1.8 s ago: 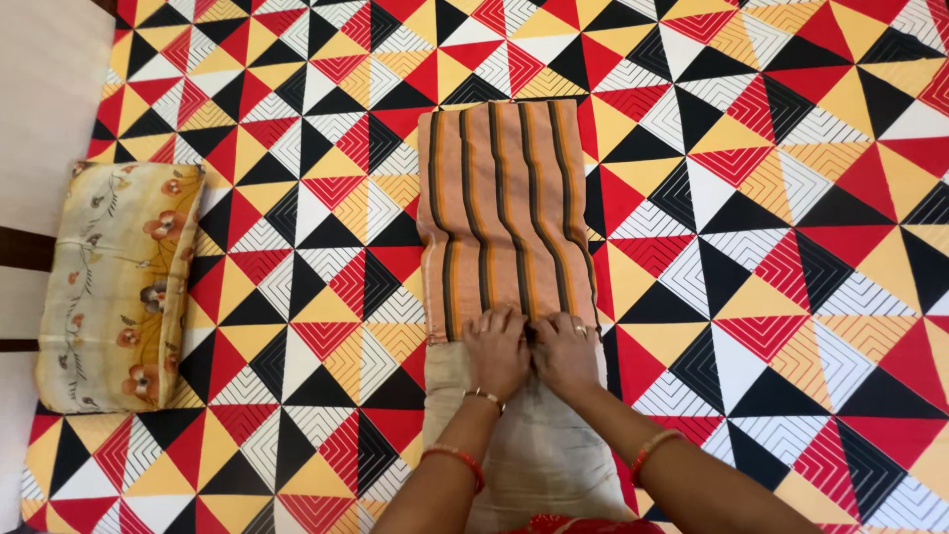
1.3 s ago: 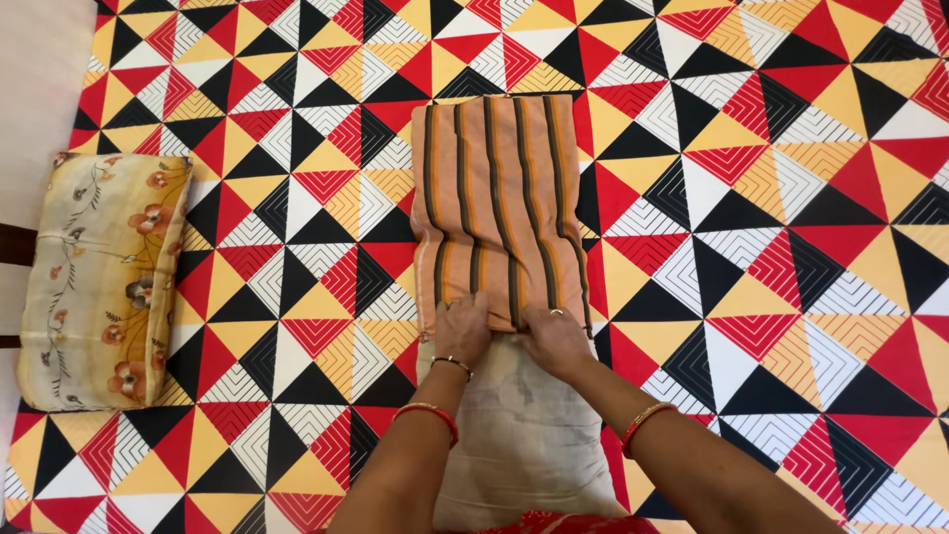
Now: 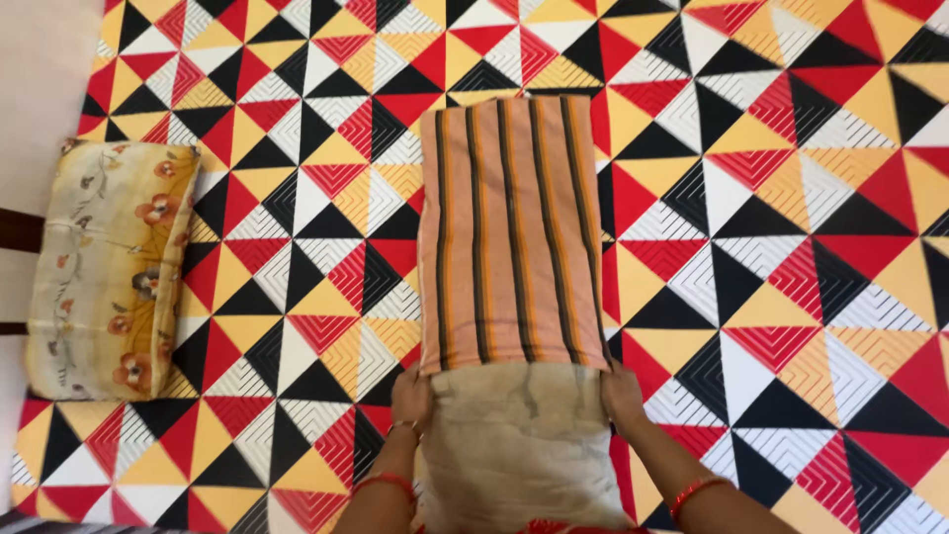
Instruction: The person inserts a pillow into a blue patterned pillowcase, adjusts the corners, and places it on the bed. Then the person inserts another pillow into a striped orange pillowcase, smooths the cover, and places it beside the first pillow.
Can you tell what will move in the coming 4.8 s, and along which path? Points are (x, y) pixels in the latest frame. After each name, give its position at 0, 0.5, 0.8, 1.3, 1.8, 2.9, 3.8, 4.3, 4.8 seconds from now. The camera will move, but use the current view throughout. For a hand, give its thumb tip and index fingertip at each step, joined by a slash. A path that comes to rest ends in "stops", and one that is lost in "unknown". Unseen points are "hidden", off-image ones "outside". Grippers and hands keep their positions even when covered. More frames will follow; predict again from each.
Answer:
orange striped pillowcase: (512, 234) (512, 238) (510, 244) (498, 256) (498, 287) (516, 281) (499, 269) (543, 272) (550, 285)
plain beige pillow: (517, 438) (516, 436) (521, 450) (581, 431) (619, 486) (638, 472) (628, 480) (642, 526) (637, 496)
left hand: (421, 374)/(423, 367) (421, 382)/(421, 377) (423, 376)/(425, 377) (463, 403)/(462, 403) (588, 356)/(581, 340) (637, 395)/(635, 391) (473, 380)/(464, 377) (586, 340)/(578, 333) (642, 375)/(620, 377)
right hand: (608, 372)/(600, 362) (604, 381)/(602, 383) (607, 365)/(598, 369) (627, 310)/(621, 318) (589, 385)/(610, 342) (567, 396)/(562, 370) (506, 476)/(543, 392) (615, 361)/(629, 330) (575, 318)/(577, 293)

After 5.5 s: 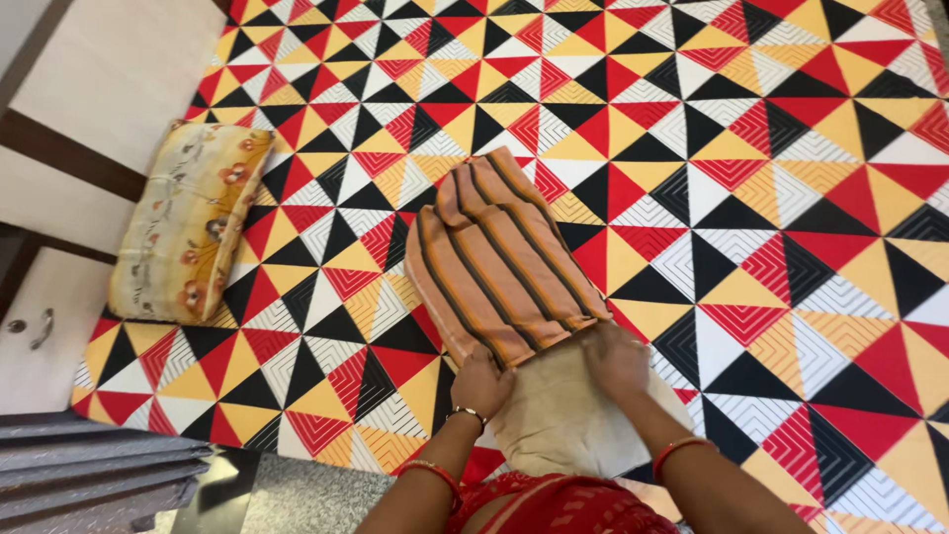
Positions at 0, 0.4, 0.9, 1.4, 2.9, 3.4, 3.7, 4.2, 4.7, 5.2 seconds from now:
orange striped pillowcase: (497, 260) (500, 269) (475, 243) (471, 244) (446, 250) (444, 258) (446, 246) (447, 245) (521, 240) (514, 235)
plain beige pillow: (571, 408) (576, 411) (604, 399) (566, 422) (549, 426) (543, 429) (541, 405) (544, 404) (608, 352) (628, 323)
left hand: (511, 373)/(488, 360) (493, 385)/(481, 377) (508, 339)/(500, 331) (533, 322)/(518, 291) (496, 317)/(477, 309) (510, 317)/(506, 311) (534, 335)/(529, 329) (511, 337)/(506, 330) (471, 390)/(466, 384) (538, 336)/(495, 319)
right hand: (582, 346)/(600, 328) (592, 342)/(604, 337) (534, 341)/(556, 296) (520, 406)/(517, 331) (514, 377)/(512, 331) (501, 381)/(503, 341) (495, 344)/(491, 324) (507, 335)/(505, 313) (617, 313)/(630, 286) (533, 388)/(551, 320)

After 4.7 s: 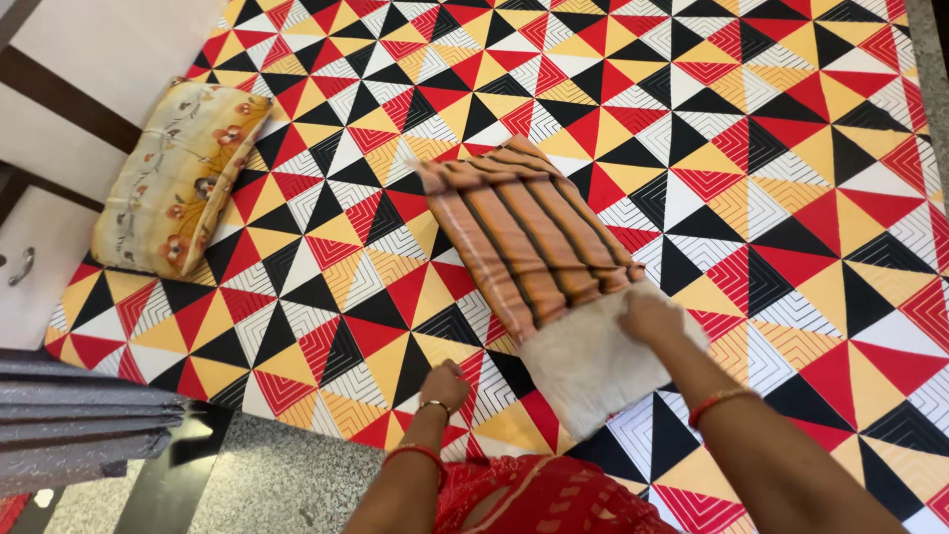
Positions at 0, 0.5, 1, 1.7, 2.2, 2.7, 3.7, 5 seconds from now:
orange striped pillowcase: (526, 237) (521, 232) (524, 226) (499, 238) (484, 241) (439, 268) (460, 255) (483, 287)
plain beige pillow: (601, 356) (624, 328) (624, 335) (570, 396) (539, 434) (515, 445) (543, 378) (586, 394)
left hand: (461, 380)/(456, 375) (534, 333)/(493, 312) (508, 311)/(508, 311) (573, 315)/(569, 319) (507, 301)/(501, 301) (455, 357)/(451, 354) (525, 355)/(527, 357) (536, 423)/(523, 399)
right hand: (614, 318)/(628, 294) (524, 383)/(548, 318) (530, 368)/(554, 303) (581, 299)/(593, 301) (514, 382)/(519, 320) (471, 369)/(475, 339) (503, 298)/(512, 282) (599, 348)/(614, 339)

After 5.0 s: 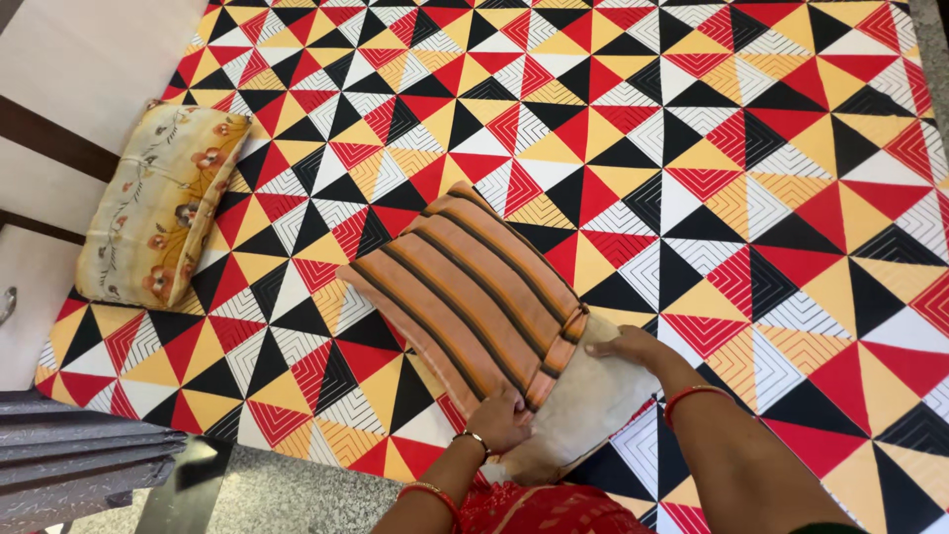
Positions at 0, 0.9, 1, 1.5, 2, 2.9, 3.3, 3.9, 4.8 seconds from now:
orange striped pillowcase: (467, 297) (399, 300) (394, 308) (402, 272) (418, 270) (483, 272) (493, 281) (476, 303) (457, 297)
plain beige pillow: (581, 398) (544, 342) (542, 349) (560, 320) (576, 332) (625, 340) (609, 370) (559, 415) (550, 382)
left hand: (531, 432)/(516, 408) (479, 373)/(466, 372) (498, 369)/(471, 362) (510, 284)/(499, 277) (537, 275)/(527, 300) (637, 315)/(616, 315) (548, 393)/(521, 397) (531, 411)/(522, 389) (530, 334)/(511, 313)
right hand: (591, 350)/(606, 338) (507, 386)/(522, 354) (508, 374)/(521, 345) (538, 311)/(580, 294) (598, 371)/(581, 326) (605, 301)/(587, 305) (515, 385)/(510, 360) (558, 387)/(557, 365) (553, 319)/(567, 304)

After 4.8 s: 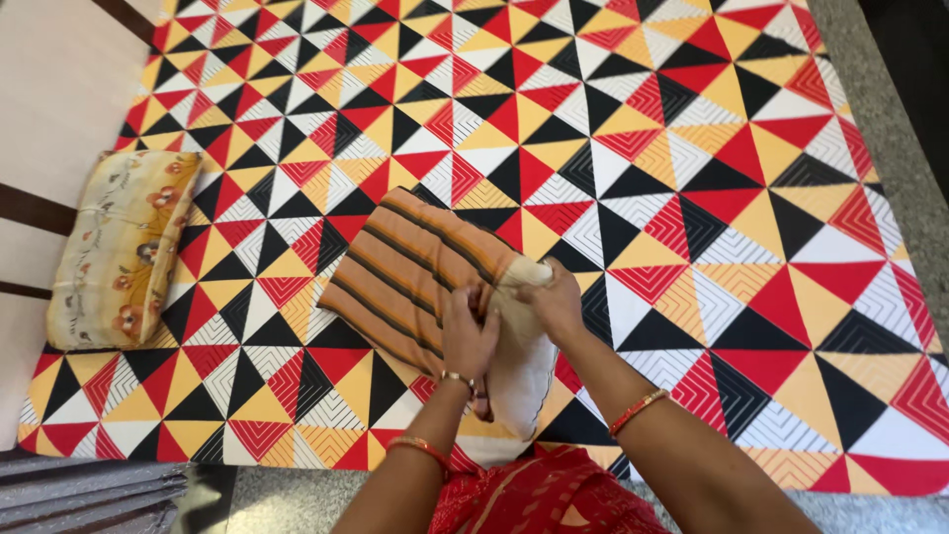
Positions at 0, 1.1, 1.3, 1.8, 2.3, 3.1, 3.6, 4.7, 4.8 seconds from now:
orange striped pillowcase: (420, 282) (422, 245) (429, 241) (424, 271) (433, 277) (486, 250) (486, 257) stops
plain beige pillow: (519, 353) (538, 335) (540, 334) (548, 333) (562, 331) (581, 329) (557, 352) (584, 346) (580, 354)
left hand: (494, 309)/(474, 292) (507, 312)/(495, 309) (517, 303)/(509, 288) (546, 312)/(534, 319) (580, 334)/(561, 341) (476, 394)/(470, 374) (505, 391)/(499, 379) (518, 385)/(508, 357) (517, 387)/(506, 358)
right hand: (515, 292)/(527, 277) (523, 355)/(540, 309) (524, 357)/(542, 311) (528, 341)/(535, 324) (553, 290)/(531, 278) (513, 371)/(520, 367) (571, 324)/(597, 290) (613, 302)/(616, 302) (626, 315)/(630, 317)

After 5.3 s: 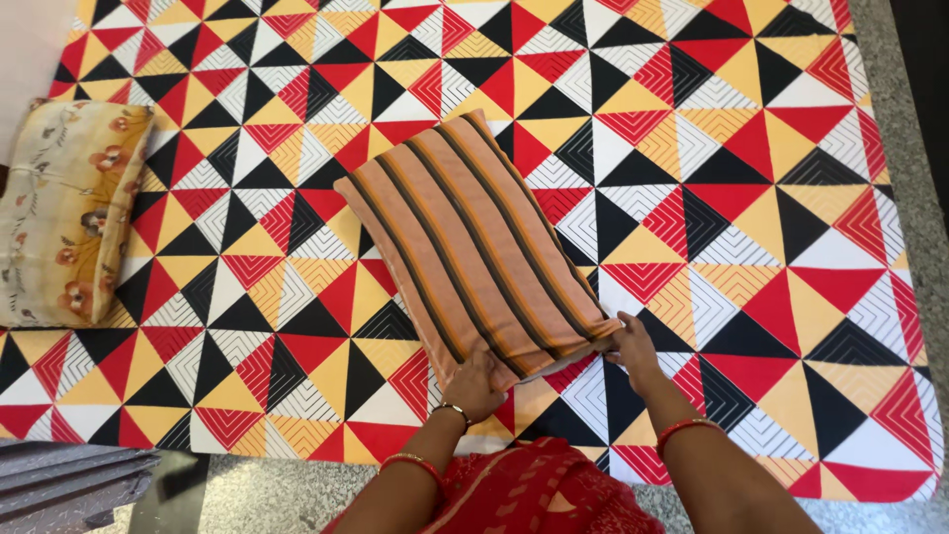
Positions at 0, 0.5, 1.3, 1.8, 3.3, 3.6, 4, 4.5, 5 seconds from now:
orange striped pillowcase: (474, 255) (450, 243) (429, 230) (470, 243) (501, 246) (497, 262) (486, 264) (487, 254) (489, 254)
plain beige pillow: (564, 362) (537, 312) (483, 372) (517, 357) (589, 342) (496, 382) (541, 370) (533, 368) (551, 355)
left hand: (499, 394)/(490, 364) (541, 342)/(501, 279) (492, 326)/(469, 290) (450, 339)/(449, 320) (486, 337)/(484, 342) (464, 384)/(456, 390) (417, 379)/(420, 399) (477, 396)/(457, 393) (461, 379)/(468, 388)
right hand: (616, 327)/(616, 317) (553, 262)/(539, 259) (467, 319)/(467, 306) (581, 319)/(593, 317) (497, 335)/(507, 315) (522, 382)/(526, 371) (565, 364)/(566, 355) (597, 356)/(624, 329) (613, 314)/(603, 319)

